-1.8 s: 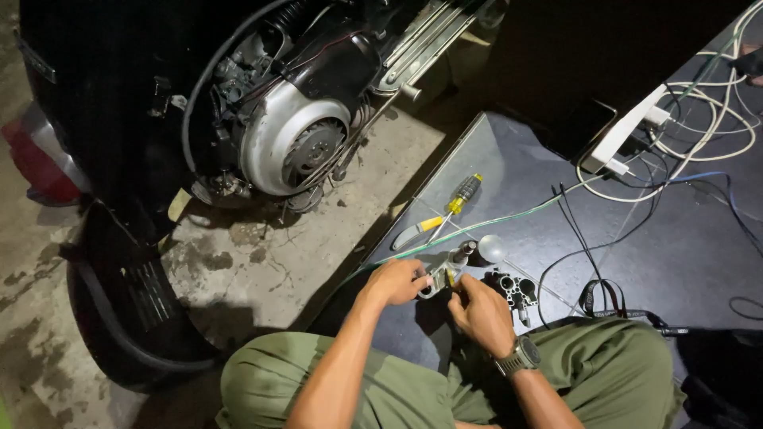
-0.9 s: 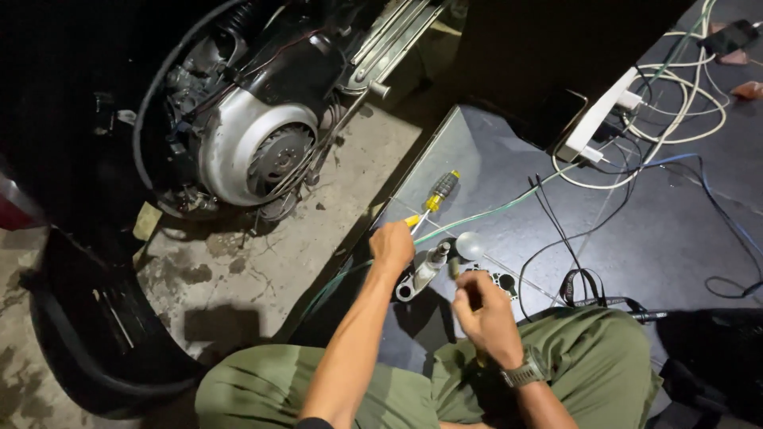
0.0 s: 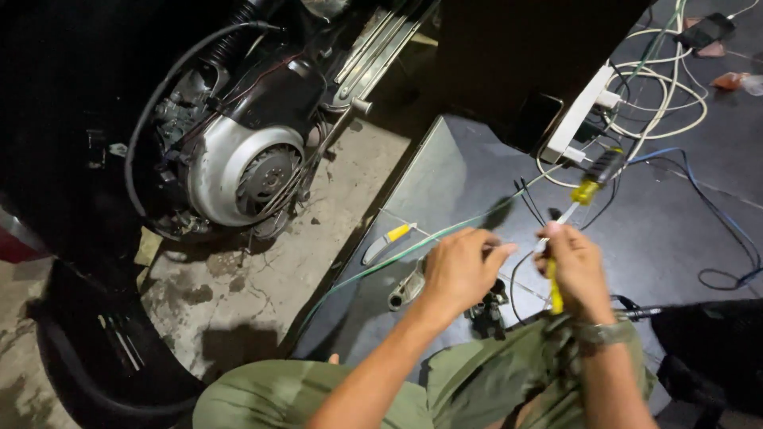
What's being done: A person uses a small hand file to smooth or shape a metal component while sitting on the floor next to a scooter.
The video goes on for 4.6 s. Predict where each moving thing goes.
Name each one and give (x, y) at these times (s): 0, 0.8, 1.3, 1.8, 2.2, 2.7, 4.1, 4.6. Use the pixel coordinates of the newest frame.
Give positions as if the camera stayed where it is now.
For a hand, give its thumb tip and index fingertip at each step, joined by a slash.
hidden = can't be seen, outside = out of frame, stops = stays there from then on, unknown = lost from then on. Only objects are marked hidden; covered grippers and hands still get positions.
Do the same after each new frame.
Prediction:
small yellow-handled wire brush: (553, 272) (644, 123) (560, 328) (427, 329) (422, 292) (423, 297) (419, 298) (413, 304)
left hand: (504, 248)/(496, 246) (278, 397)/(295, 397) (332, 349)/(335, 341) (373, 302)/(366, 294) (377, 308)/(376, 298) stops
right hand: (551, 225)/(537, 235) (667, 73)/(665, 71) (549, 273)/(530, 264) (424, 337)/(428, 317) (425, 313)/(423, 295) (430, 314)/(425, 300) (427, 315)/(421, 301) (424, 317)/(417, 302)

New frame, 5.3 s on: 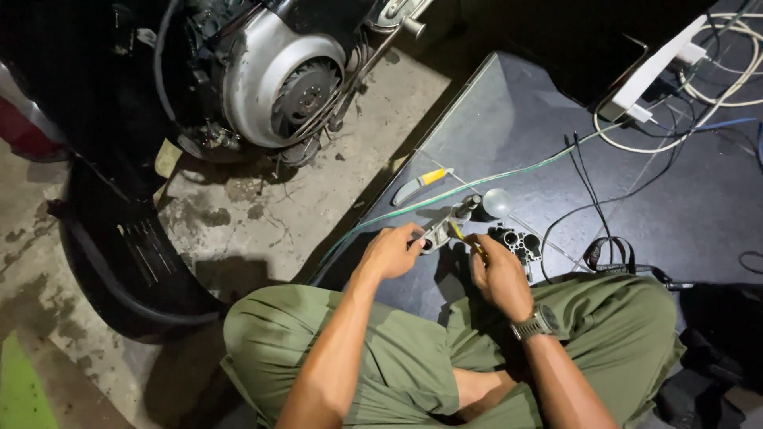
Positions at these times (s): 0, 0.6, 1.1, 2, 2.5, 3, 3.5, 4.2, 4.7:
small yellow-handled wire brush: (465, 238) (466, 239) (459, 246) (459, 243) (453, 248) (464, 238) (457, 244) (465, 239) (454, 245)

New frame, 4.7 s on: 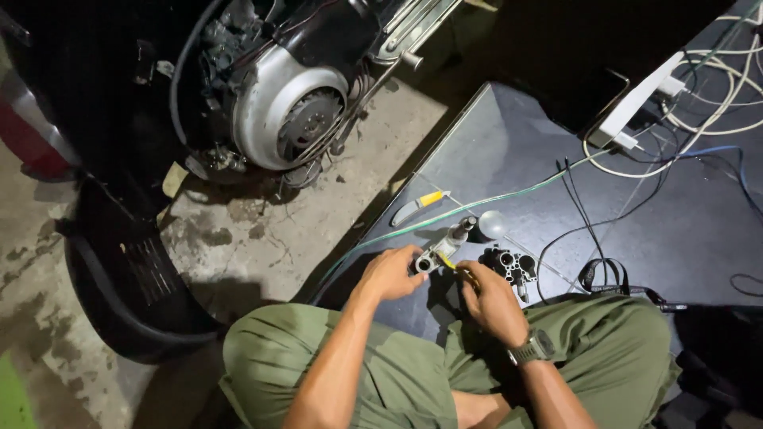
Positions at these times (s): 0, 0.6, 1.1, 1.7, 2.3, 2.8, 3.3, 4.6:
right hand: (467, 283)/(458, 265) (471, 282)/(466, 268) (470, 280)/(466, 266) (474, 279)/(467, 263) (475, 280)/(465, 262) (475, 279)/(469, 261) (476, 280)/(467, 263) (483, 279)/(477, 266)

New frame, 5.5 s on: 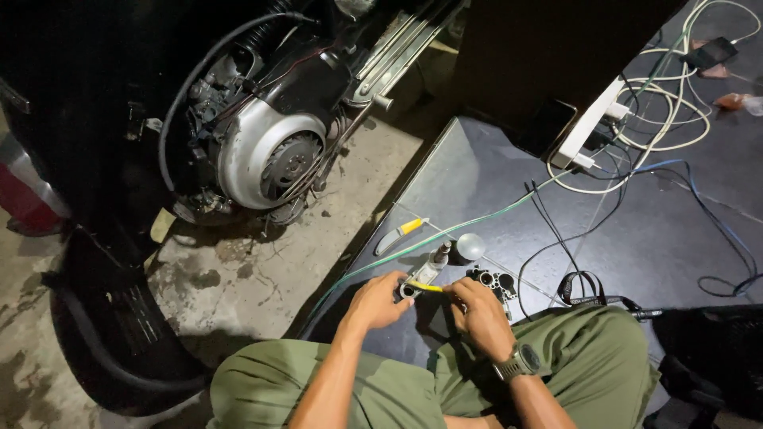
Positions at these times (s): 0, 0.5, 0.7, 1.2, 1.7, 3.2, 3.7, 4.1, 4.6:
small yellow-handled wire brush: (434, 288) (443, 283) (433, 289) (439, 287) (449, 280) (473, 269) (487, 263) stops
forked metal arm with shaft: (426, 273) (425, 275) (426, 274) (425, 275) (423, 276) (436, 264) (429, 273) (435, 293) (437, 298)
left hand: (410, 300)/(403, 276) (407, 304)/(404, 279) (406, 302)/(403, 279) (406, 305)/(404, 279) (405, 306)/(404, 279) (437, 286)/(421, 264) (436, 289)/(418, 278) (436, 297)/(421, 289) (450, 318)/(429, 303)
right hand: (453, 302)/(449, 294) (465, 300)/(460, 295) (456, 306)/(450, 297) (458, 302)/(456, 299) (467, 300)/(460, 293) (489, 282)/(485, 274) (499, 277)/(496, 268) stops

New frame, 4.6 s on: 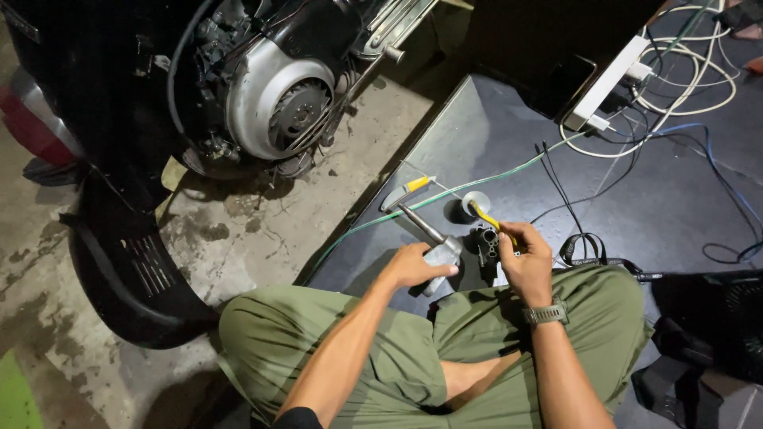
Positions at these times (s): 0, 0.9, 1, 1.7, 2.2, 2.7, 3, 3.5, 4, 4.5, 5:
small yellow-handled wire brush: (490, 220) (483, 222) (483, 222) (481, 223) (470, 241) (462, 249) (460, 253) (457, 248) stops
forked metal arm with shaft: (440, 253) (436, 241) (435, 241) (439, 245) (437, 244) (431, 248) (431, 248) (430, 248) (429, 247) stops
left hand: (451, 270)/(431, 258) (439, 266)/(426, 239) (437, 266)/(427, 240) (441, 268)/(429, 243) (438, 267)/(429, 239) (417, 276)/(400, 244) (418, 275)/(397, 245) (417, 275)/(395, 245) (416, 271)/(395, 241) stops
right hand: (503, 233)/(502, 223) (496, 235)/(494, 226) (496, 235)/(494, 226) (495, 236)/(491, 227) (489, 253)/(483, 246) (475, 268)/(473, 261) (470, 272)/(475, 273) (467, 268)/(471, 269) (465, 263)/(465, 257) stops

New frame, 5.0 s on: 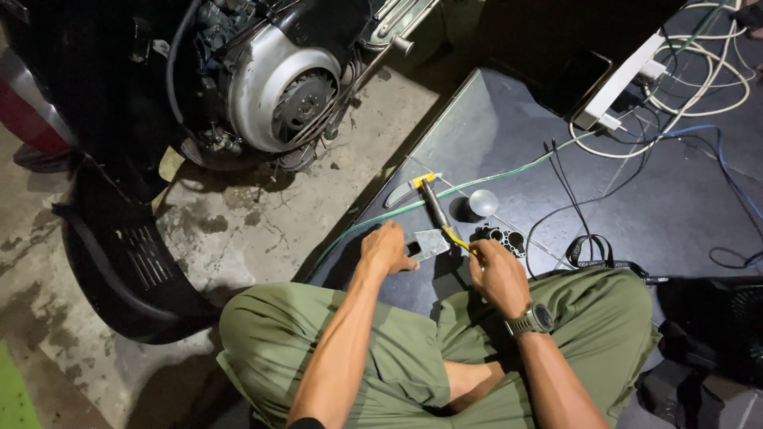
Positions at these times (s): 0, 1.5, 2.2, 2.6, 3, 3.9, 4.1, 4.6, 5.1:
small yellow-handled wire brush: (463, 245) (450, 240) (442, 248) (440, 248) (441, 246) (456, 240) (428, 251) (434, 246) (450, 239)
left hand: (415, 267)/(395, 235) (400, 255)/(388, 235) (394, 241)/(392, 234) stops
right hand: (470, 260)/(470, 252) (463, 260)/(461, 252) (453, 263)/(451, 258) (448, 265)/(446, 259) (452, 264)/(450, 255) (459, 259)/(455, 253) (441, 268)/(437, 261) (445, 266)/(442, 261) (455, 258)/(452, 252)

